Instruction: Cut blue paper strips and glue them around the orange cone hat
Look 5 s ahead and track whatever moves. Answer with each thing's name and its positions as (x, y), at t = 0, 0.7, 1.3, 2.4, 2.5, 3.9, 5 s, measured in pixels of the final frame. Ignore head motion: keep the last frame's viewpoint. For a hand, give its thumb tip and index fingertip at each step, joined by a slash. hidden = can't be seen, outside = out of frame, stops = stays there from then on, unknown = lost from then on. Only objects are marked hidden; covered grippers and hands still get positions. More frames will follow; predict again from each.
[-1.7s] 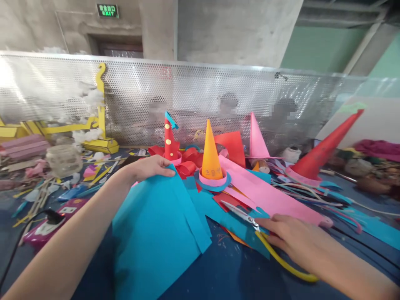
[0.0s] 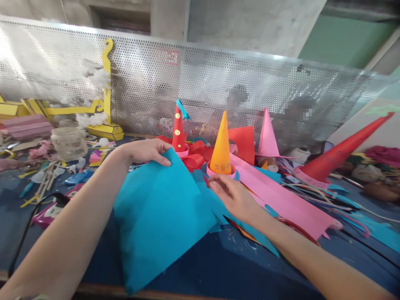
large blue paper sheet: (161, 217) (198, 238) (186, 262) (182, 271) (182, 270) (187, 273) (182, 247)
left hand: (173, 167)/(176, 165) (183, 183)/(188, 169) (178, 207)/(183, 204) (166, 220)/(173, 216) (165, 219)/(171, 216) (170, 232)/(170, 211) (164, 191)/(155, 167)
right hand: (209, 187)/(208, 187) (221, 203)/(218, 200) (206, 215)/(201, 210) (217, 230)/(202, 222) (218, 231)/(204, 222) (212, 241)/(208, 223) (226, 219)/(222, 220)

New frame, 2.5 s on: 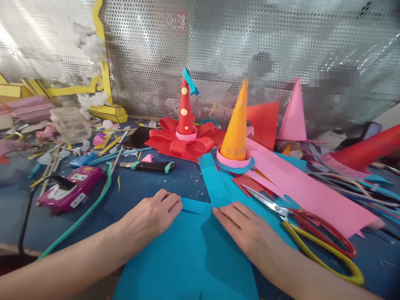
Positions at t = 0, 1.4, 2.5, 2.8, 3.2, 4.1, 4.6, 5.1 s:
large blue paper sheet: (188, 258) (193, 262) (187, 236) (195, 251) (203, 250) (170, 141) (173, 134) (148, 130)
left hand: (170, 206)/(177, 202) (174, 220)/(175, 198) (166, 178)/(156, 150) (204, 181)/(203, 160) (231, 206)/(219, 205) (200, 178)/(198, 173) (197, 164)/(191, 163) (181, 159)/(175, 157)
right hand: (229, 223)/(212, 211) (221, 233)/(217, 212) (239, 212)/(234, 211) (246, 218)/(239, 215) (275, 231)/(256, 223) (249, 211)/(239, 198) (313, 232)/(282, 207) (338, 249)/(298, 205)

